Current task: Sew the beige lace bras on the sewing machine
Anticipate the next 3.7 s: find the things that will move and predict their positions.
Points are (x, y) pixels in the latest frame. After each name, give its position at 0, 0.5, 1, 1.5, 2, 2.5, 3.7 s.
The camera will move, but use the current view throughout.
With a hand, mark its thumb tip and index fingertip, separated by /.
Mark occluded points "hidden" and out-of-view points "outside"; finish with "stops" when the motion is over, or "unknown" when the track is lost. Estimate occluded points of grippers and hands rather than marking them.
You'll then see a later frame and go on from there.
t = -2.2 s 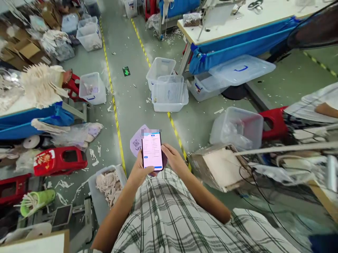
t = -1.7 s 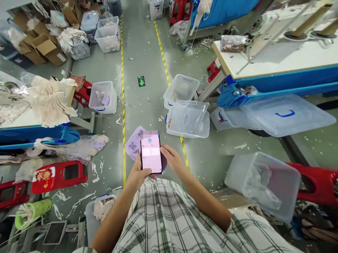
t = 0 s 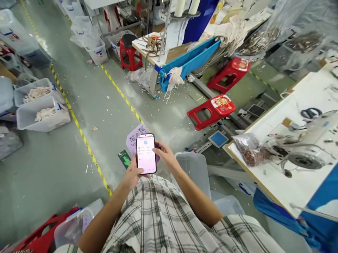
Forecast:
smartphone: (146, 155) (124, 72) (96, 24) outside outside outside outside
purple QR code card: (136, 138) (118, 62) (88, 17) outside outside outside outside
left hand: (145, 168)/(141, 149) (122, 74)/(123, 74) (97, 24)/(95, 26) outside/(83, 1) outside outside outside
right hand: (153, 148)/(150, 142) (130, 65)/(128, 69) (99, 17)/(99, 24) outside outside outside outside

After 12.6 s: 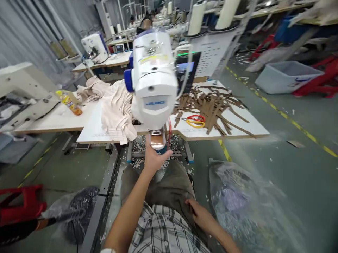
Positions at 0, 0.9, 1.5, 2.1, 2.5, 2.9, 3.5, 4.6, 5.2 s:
metal bobbin case: hidden hidden hidden hidden (144, 171) (136, 172) (114, 168) (73, 160) hidden
dark blue bobbin: hidden hidden hidden hidden hidden hidden (144, 172) (142, 185) (133, 179)
right hand: (192, 213)/(185, 206) (202, 205)/(196, 195) (217, 222)/(207, 216) (176, 180)/(172, 179) (144, 165)/(144, 167) (137, 167)/(134, 170) (144, 175)/(144, 172) (139, 183)/(142, 185) (131, 179)/(133, 180)

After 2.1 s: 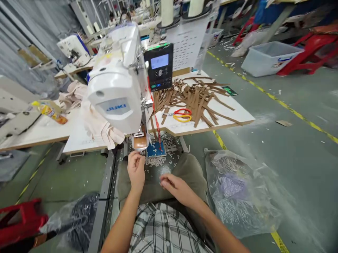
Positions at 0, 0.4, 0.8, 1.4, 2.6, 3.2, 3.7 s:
metal bobbin case: hidden (130, 176) (123, 178) (101, 177) (60, 174) hidden hidden
dark blue bobbin: hidden hidden hidden (132, 176) (135, 188) (126, 183) (81, 163)
left hand: (143, 156)/(144, 158) (131, 180)/(131, 177) (126, 181)/(125, 172) (99, 176)/(101, 175) (67, 166)/(69, 167) (77, 165)/(78, 165) (73, 163)/(74, 166)
right hand: (162, 181)/(159, 180) (129, 171)/(130, 172) (123, 174)/(121, 176) (132, 180)/(133, 176) (131, 187)/(136, 188) (124, 183)/(127, 184) (80, 164)/(80, 164)

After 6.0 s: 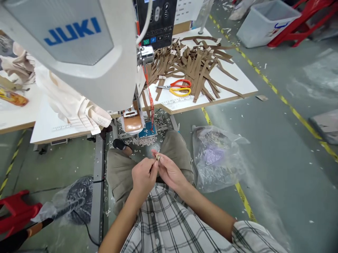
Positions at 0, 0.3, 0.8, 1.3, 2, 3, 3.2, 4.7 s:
metal bobbin case: hidden (146, 166) (145, 162) (144, 160) (145, 161) (148, 158) (146, 158) (141, 162)
red thread snips on a cord: (152, 128) (152, 128) (152, 128) (152, 128) (152, 128) (152, 128) (152, 128) (208, 135)
left hand: (156, 163)/(158, 168) (153, 160)/(154, 167) (145, 150)/(146, 156) (144, 150)/(148, 147) (142, 153)/(145, 147) (150, 159)/(147, 152) (147, 157)/(144, 155) (141, 155)/(145, 147)
right hand: (159, 158)/(155, 153) (166, 156)/(163, 155) (161, 188)/(157, 188) (161, 162)/(158, 158) (149, 163)/(145, 161) (153, 153)/(154, 158) (158, 153)/(158, 158) (216, 122)/(210, 122)

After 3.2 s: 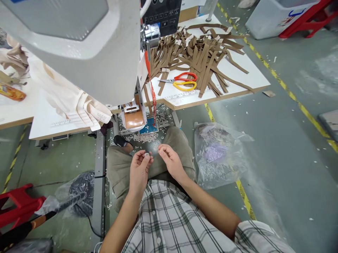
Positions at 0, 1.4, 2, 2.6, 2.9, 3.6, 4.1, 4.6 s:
metal bobbin case: (147, 155) (143, 160) (160, 164) (155, 167) (156, 166) (153, 156) stops
red thread snips on a cord: (155, 122) (212, 132) (170, 164) (171, 161) (165, 163) (168, 156) stops
left hand: (149, 155)/(145, 152) (142, 153)/(146, 144) (164, 163)/(165, 140) (158, 167)/(155, 139) (159, 168)/(155, 141) (154, 159)/(153, 154) stops
right hand: (160, 151)/(159, 155) (222, 118)/(215, 119) (168, 150)/(164, 159) (167, 153)/(162, 158) (156, 160)/(154, 163) (158, 154)/(160, 160) stops

